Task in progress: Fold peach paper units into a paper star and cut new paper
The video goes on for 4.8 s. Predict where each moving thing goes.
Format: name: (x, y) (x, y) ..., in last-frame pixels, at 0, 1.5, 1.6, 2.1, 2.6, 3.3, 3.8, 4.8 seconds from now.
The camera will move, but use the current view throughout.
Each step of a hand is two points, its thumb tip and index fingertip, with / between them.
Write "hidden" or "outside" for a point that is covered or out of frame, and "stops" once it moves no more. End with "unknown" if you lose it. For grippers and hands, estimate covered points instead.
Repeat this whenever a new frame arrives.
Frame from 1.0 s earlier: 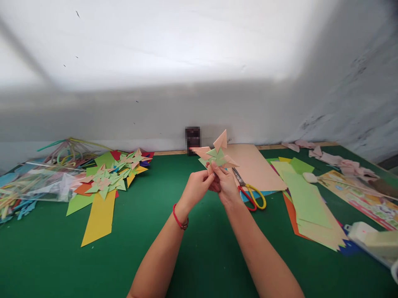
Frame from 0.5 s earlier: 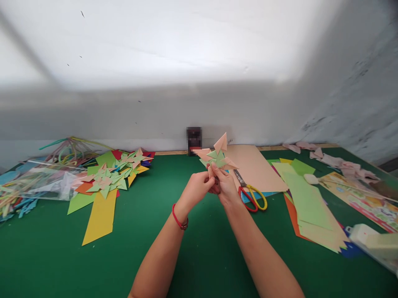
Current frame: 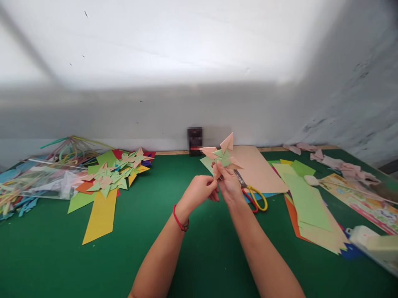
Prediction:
peach and green paper star: (223, 156) (202, 164) (202, 164) (202, 165) (203, 169) (205, 170) stops
left hand: (217, 183)/(218, 193) (198, 165)/(198, 165) (198, 165)/(199, 164) (200, 168)/(201, 166) (196, 163)/(198, 165) (201, 169)/(202, 171) stops
right hand: (217, 163)/(215, 166) (208, 175)/(212, 185) (209, 174)/(212, 184) (210, 175)/(213, 184) (212, 175)/(213, 183) (214, 176)/(213, 182) (214, 179)/(215, 186) (212, 178)/(212, 186)

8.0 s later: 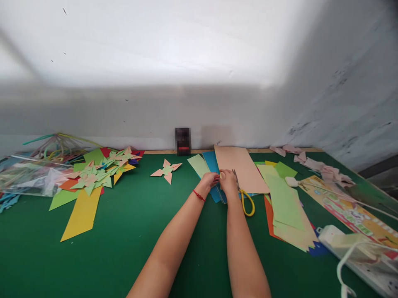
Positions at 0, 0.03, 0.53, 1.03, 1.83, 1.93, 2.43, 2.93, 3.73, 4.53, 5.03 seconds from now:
pale yellow paper sheet: hidden hidden hidden hidden (204, 173) (200, 173) (198, 179) (194, 179) stops
right hand: (222, 177)/(219, 170) (222, 177)/(219, 170) (221, 175)/(217, 169) (221, 171)/(218, 168) (225, 175)/(222, 169) (225, 176)/(221, 171) (225, 176)/(225, 175) (224, 174)/(223, 176) (217, 172)/(220, 167) (220, 175)/(221, 171) (226, 175)/(224, 176)

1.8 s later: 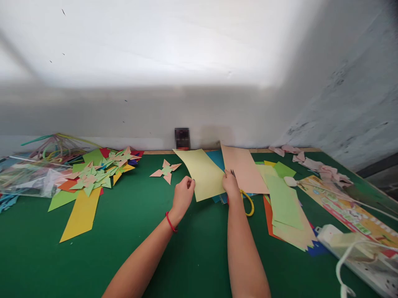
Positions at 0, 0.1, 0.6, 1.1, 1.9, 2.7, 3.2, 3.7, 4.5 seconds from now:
pale yellow paper sheet: (203, 173) (200, 173) (197, 179) (194, 180) stops
left hand: (194, 181)/(194, 187) (190, 181)/(190, 187) (177, 183)/(177, 184) (224, 190)/(223, 179) (223, 192)/(217, 179) (223, 192)/(217, 180) (223, 192)/(218, 180) (222, 192)/(220, 177) (224, 185)/(225, 174)
right hand: (225, 175)/(222, 169) (225, 176)/(221, 171) (225, 176)/(225, 176) (224, 174)/(222, 176) (217, 172)/(219, 167) (220, 176)/(221, 172) (226, 175)/(224, 176) stops

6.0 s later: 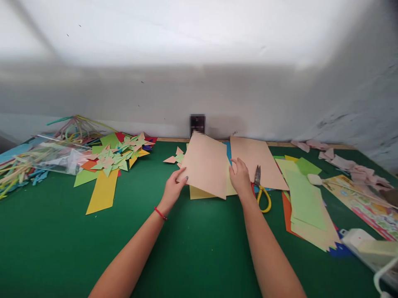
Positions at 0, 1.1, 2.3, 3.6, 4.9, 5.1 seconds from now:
peach paper sheet: (206, 165) (203, 203) (207, 191) stops
left hand: (188, 177)/(186, 168) (170, 198)/(174, 192) (200, 212)/(201, 194) (198, 210)/(199, 191) unknown
right hand: (232, 167)/(230, 160) (219, 221)/(215, 222) (211, 186)/(218, 192) (212, 185)/(218, 192) (208, 184)/(202, 175) (208, 184)/(202, 175)

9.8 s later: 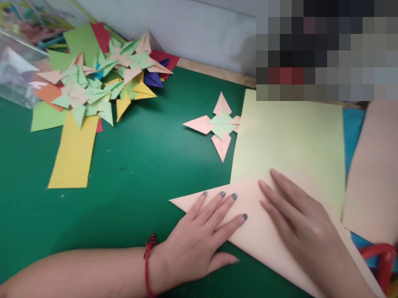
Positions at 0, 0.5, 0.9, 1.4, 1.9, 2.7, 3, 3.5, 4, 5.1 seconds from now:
peach paper sheet: (264, 228) (256, 224) (255, 222) (253, 222) (253, 223) (256, 222) (256, 224) (265, 231) (263, 227) (263, 226)
left hand: (237, 259)/(244, 217) (213, 274)/(220, 219) (207, 268)/(212, 212) (192, 282)/(209, 225) (191, 281)/(206, 224) (182, 272)/(177, 203) (181, 258)/(172, 200) (225, 247)/(243, 209) (230, 225)/(249, 200) (230, 225)/(248, 199)

